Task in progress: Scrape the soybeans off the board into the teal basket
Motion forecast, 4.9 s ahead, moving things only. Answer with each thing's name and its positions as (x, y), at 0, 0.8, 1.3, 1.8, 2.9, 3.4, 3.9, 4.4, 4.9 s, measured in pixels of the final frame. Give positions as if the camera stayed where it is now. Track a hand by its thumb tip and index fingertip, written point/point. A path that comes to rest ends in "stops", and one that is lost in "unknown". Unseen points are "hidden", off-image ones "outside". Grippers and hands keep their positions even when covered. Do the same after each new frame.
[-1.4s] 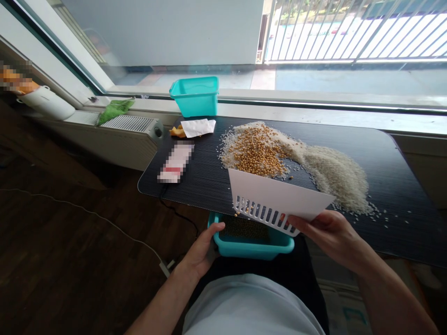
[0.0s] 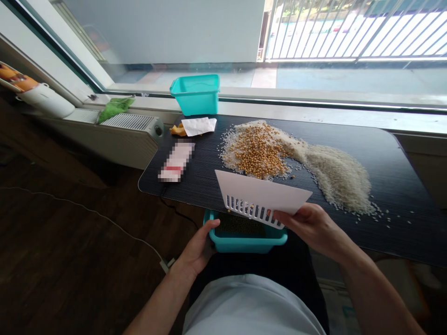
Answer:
white slotted plastic scraper: (258, 197) (302, 208) (294, 202) (286, 204) (308, 187) (297, 181) (298, 189) (286, 185) (300, 195)
teal plastic basket: (246, 233) (252, 236) (255, 237) stops
left hand: (218, 219)/(225, 217) (225, 222)/(228, 218) stops
right hand: (272, 215)/(264, 210) (317, 231)/(307, 224) (306, 225)/(295, 217) (299, 225)/(290, 220) (313, 208)/(309, 206) (306, 198)/(301, 198) (308, 204)/(302, 203) (298, 202)/(293, 202) (312, 213)/(306, 211)

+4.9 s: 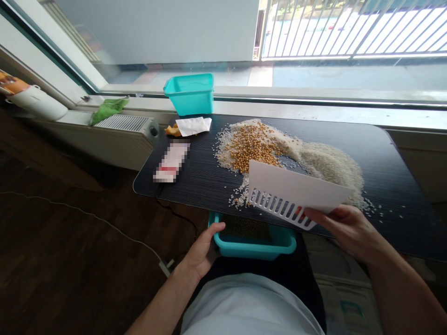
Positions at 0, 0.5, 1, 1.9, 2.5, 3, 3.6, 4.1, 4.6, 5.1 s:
white slotted plastic scraper: (293, 193) (290, 202) (282, 202) (272, 191) (266, 202) (267, 201) (352, 192) (348, 175) (333, 186) (279, 214)
teal plastic basket: (253, 238) (253, 238) (253, 238) (250, 236) (249, 235) (247, 237) (271, 246) (285, 254) (281, 253) (263, 246)
left hand: (224, 223)/(228, 218) (224, 222)/(229, 221) (224, 223)/(229, 221) (221, 222)/(226, 219) (221, 221)/(227, 219) (222, 223)/(226, 221) (245, 224)/(249, 224) (253, 227)/(256, 226) (251, 226)/(256, 229) (236, 224)/(244, 224)
right hand: (305, 210)/(300, 208) (304, 219)/(297, 217) (298, 222)/(291, 220) (285, 210)/(280, 208) (278, 221)/(271, 217) (270, 225)/(263, 222) (349, 214)/(339, 212) (349, 196)/(339, 193) (340, 208)/(330, 207) (298, 226)/(285, 220)

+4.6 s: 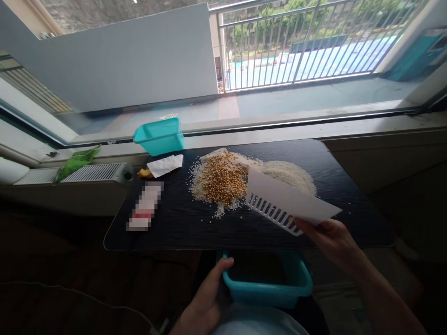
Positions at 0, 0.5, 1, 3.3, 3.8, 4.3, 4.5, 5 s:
white slotted plastic scraper: (286, 201) (250, 238) (275, 180) hidden hidden (322, 215) (317, 228) (281, 229)
teal plastic basket: (265, 277) (246, 275) (247, 273) (286, 281) (288, 281) (286, 280) (280, 277) (267, 277)
small bunch of yellow soybeans: hidden hidden hidden hidden hidden (263, 243) (263, 244) (247, 247)
left hand: (232, 256)/(240, 256) (216, 258)/(226, 254) (213, 259)/(220, 255) (248, 254)/(256, 255) (249, 254)/(257, 256) (248, 254)/(257, 256) (243, 253)/(254, 255) (231, 260)/(241, 258)
right hand: (294, 221)/(290, 219) (265, 247)/(257, 243) (280, 196)/(282, 200) unknown

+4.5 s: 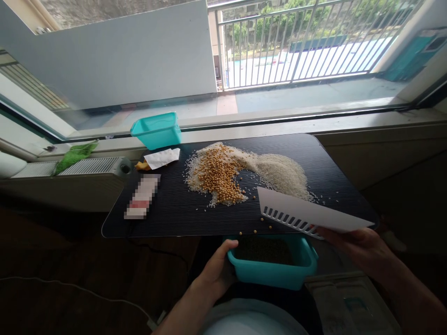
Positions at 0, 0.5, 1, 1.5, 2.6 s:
white slotted plastic scraper: (306, 213) (272, 214) (261, 207) (264, 202) (287, 183)
teal plastic basket: (271, 261) (259, 261) (246, 252) (250, 254) (242, 249)
small bunch of yellow soybeans: (256, 230) (240, 232) hidden hidden hidden
left hand: (237, 239)/(248, 242) (225, 246)/(234, 244) (215, 242)/(221, 242) (218, 247)/(226, 244) (216, 245)/(229, 238)
right hand: (316, 228)/(311, 221) (285, 230)/(278, 224) (275, 222)/(267, 217) (276, 220)/(269, 215) (293, 199)/(289, 191)

